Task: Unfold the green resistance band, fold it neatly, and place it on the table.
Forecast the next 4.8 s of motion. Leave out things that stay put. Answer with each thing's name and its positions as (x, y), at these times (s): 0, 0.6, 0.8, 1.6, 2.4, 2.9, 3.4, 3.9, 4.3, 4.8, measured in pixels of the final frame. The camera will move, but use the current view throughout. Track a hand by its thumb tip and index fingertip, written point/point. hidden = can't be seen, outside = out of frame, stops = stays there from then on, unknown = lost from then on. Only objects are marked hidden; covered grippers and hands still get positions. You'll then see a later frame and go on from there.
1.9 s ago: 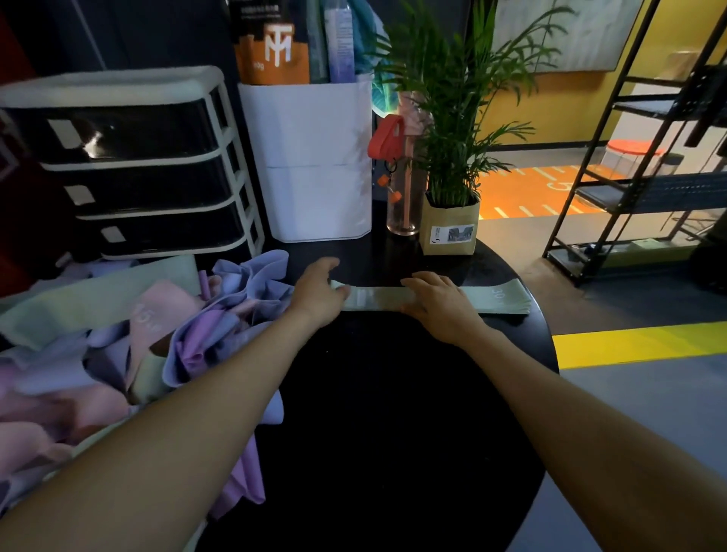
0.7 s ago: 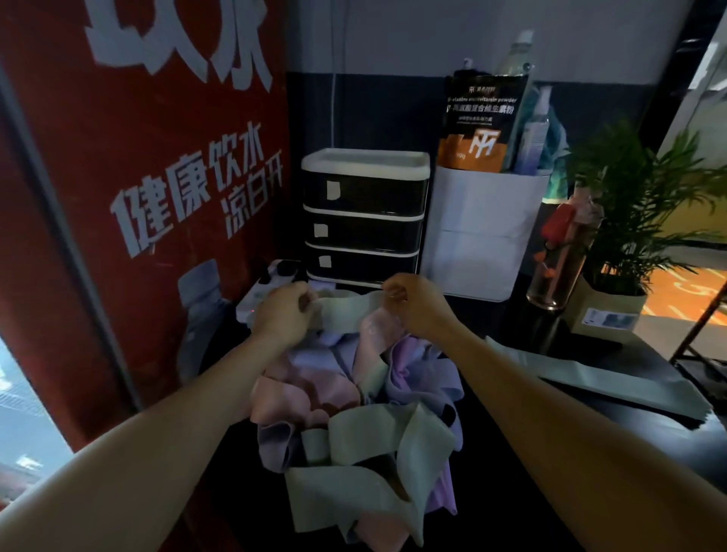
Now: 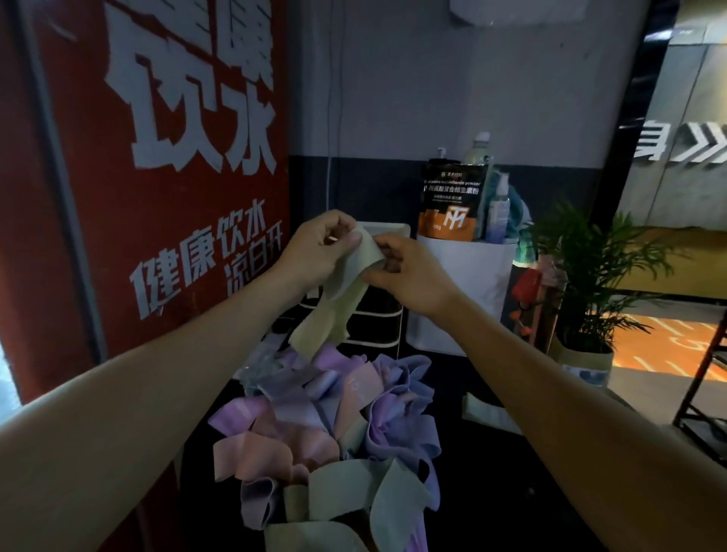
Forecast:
green resistance band: (340, 291) (415, 317) (454, 304) (486, 385) (523, 370) (548, 395) (557, 425) (559, 430) (562, 431) (566, 431)
left hand: (360, 233)/(362, 236) (423, 261)/(427, 247) (429, 246)/(425, 227) (507, 298)/(501, 295) (502, 408)/(500, 395) (460, 380)/(461, 376) (480, 388)/(475, 383) (473, 401)/(474, 393) (478, 392)/(471, 384) (507, 433)/(505, 401)
right hand: (362, 272)/(358, 248) (478, 208)/(464, 217) (497, 234)/(485, 245) (506, 285)/(496, 294) (622, 307)/(612, 311) (665, 396)/(666, 399) (665, 437)/(659, 438) (665, 445)/(660, 445) (653, 439)/(657, 421) (584, 452)/(576, 415)

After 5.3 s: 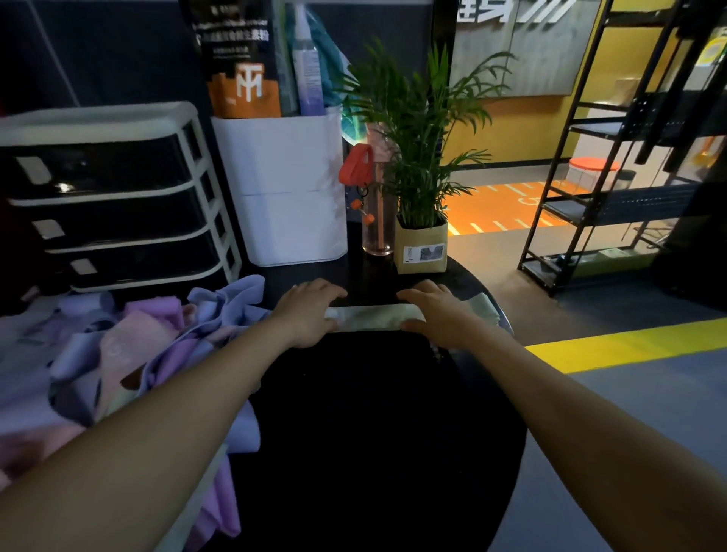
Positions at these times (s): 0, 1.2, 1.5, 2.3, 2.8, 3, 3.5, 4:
green resistance band: (389, 318) (382, 351) stops
green resistance band: (193, 506) (157, 494) (133, 528) (72, 441) (155, 389) (242, 334) (347, 305) (399, 307)
left hand: (345, 316)/(348, 286) outside (102, 524)/outside (110, 337)/(115, 336) (186, 366)/(160, 348) (214, 411)/(206, 377) (219, 316)/(213, 319) (298, 281)/(295, 292)
right hand: (398, 323)/(396, 288) (168, 498)/(173, 452) (145, 510)/(153, 493) (133, 248)/(142, 262) (279, 184)/(268, 183) (382, 184)/(367, 176) (493, 260)/(484, 258) (500, 284)/(497, 285)

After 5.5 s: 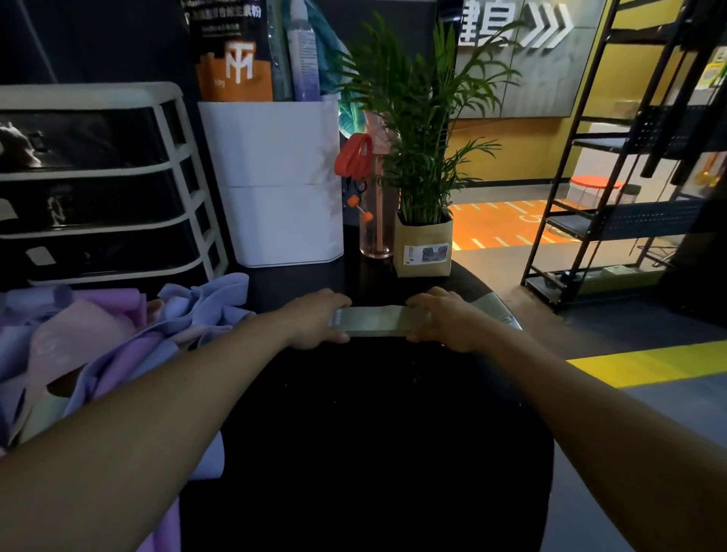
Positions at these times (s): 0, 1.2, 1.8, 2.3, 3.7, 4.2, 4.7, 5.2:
green resistance band: (43, 412) (99, 395) (71, 367) (54, 261) (153, 247) (185, 308) (201, 337) (212, 370)
pink resistance band: (68, 341) (71, 343) (26, 331) outside (143, 375) stops
left hand: (351, 335)/(352, 298) outside outside outside outside outside (20, 316)/(28, 267) (58, 271)/(79, 255)
right hand: (405, 334)/(403, 298) (40, 392)/(69, 367) outside/(3, 291) outside (273, 187)/(259, 159) (292, 231)/(278, 218) (325, 279)/(308, 266) (294, 338)/(306, 308)

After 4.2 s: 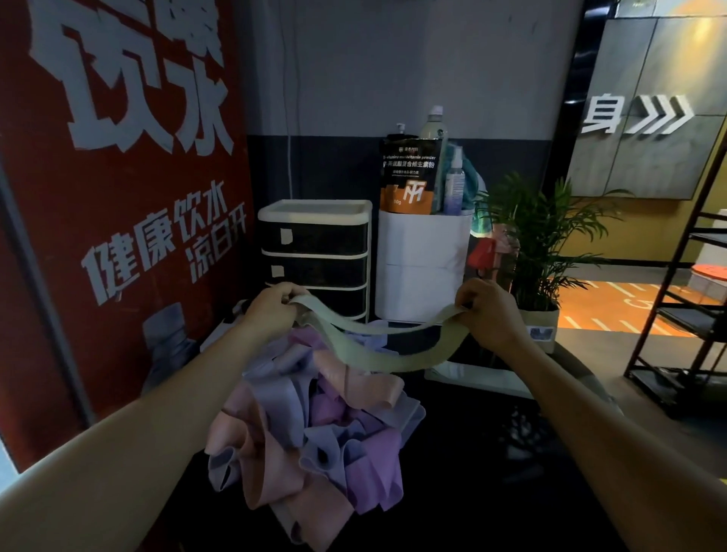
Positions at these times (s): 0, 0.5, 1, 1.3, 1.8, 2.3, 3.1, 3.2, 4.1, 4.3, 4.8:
green resistance band: (381, 347) (388, 366) (396, 386) (435, 373) (479, 359) (494, 377) (491, 390) (487, 390) (525, 387) stops
left hand: (298, 311)/(311, 300) (329, 339)/(337, 315) (350, 320)/(366, 314) (385, 318)/(406, 311) (420, 315)/(416, 312) (436, 340)/(435, 340) (459, 372)/(449, 343) (455, 388)/(451, 350) (402, 332)/(405, 322) (342, 321)/(346, 311) (234, 363)/(231, 359)
right hand: (461, 313)/(457, 306) (477, 345)/(470, 336) (469, 378)/(473, 361) (512, 343)/(507, 332) (585, 344)/(586, 348) (602, 368)/(601, 372) (522, 383)/(524, 349) (508, 398)/(509, 356) (432, 356)/(437, 333) (382, 351)/(385, 331) (285, 366)/(293, 339)

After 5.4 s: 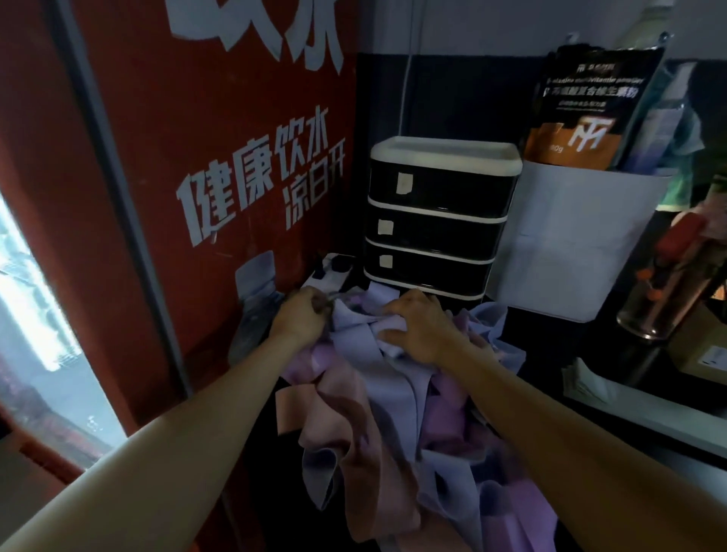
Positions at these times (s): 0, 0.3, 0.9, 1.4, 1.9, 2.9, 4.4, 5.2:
green resistance band: (326, 305) (334, 304) (386, 266) (418, 233) (439, 365) (502, 215) (637, 355) (659, 361)
bunch of purple and pink bands: (403, 415) (404, 410) (412, 403) (427, 406) (428, 431) stops
left hand: (323, 308)/(322, 306) (320, 306)/(325, 307) (383, 246)/(386, 245) (446, 151)/(448, 148) (454, 331)/(445, 327) (422, 245)/(431, 237) (607, 299)/(587, 273) (637, 246)/(634, 239)
right hand: (377, 335)/(380, 309) (380, 333)/(386, 323) (425, 312)/(421, 302) (456, 284)/(464, 240) (483, 322)/(492, 318) (598, 70)/(580, 64) outside/(714, 297) (716, 265)/(705, 286)

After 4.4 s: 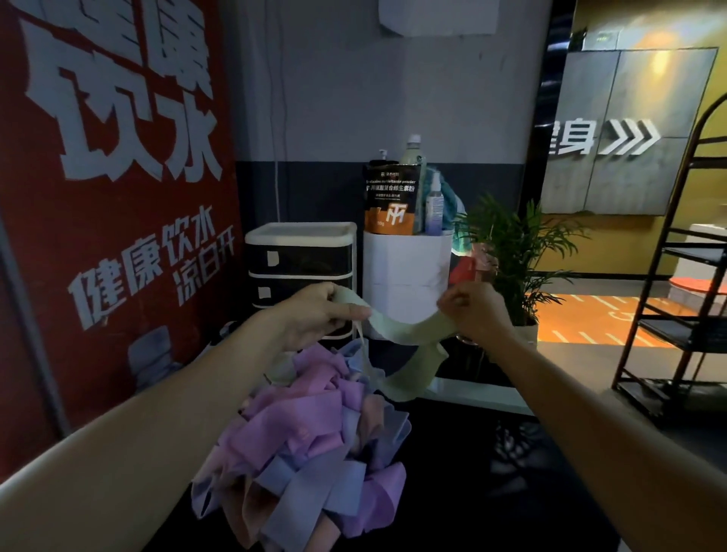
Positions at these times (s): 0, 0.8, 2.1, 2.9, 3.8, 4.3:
green resistance band: (403, 347) (401, 347) (511, 362) (496, 390) (482, 389) (485, 388)
left hand: (370, 315)/(362, 303) (378, 283)/(378, 280) (424, 359)/(427, 360) (427, 369)/(421, 364) (429, 400)/(427, 372) (436, 386)/(433, 355)
right hand: (448, 302)/(442, 306) (415, 288)/(416, 300) (601, 348)/(600, 349) (579, 389)/(576, 391) (487, 410)/(487, 378) (481, 400)/(482, 364)

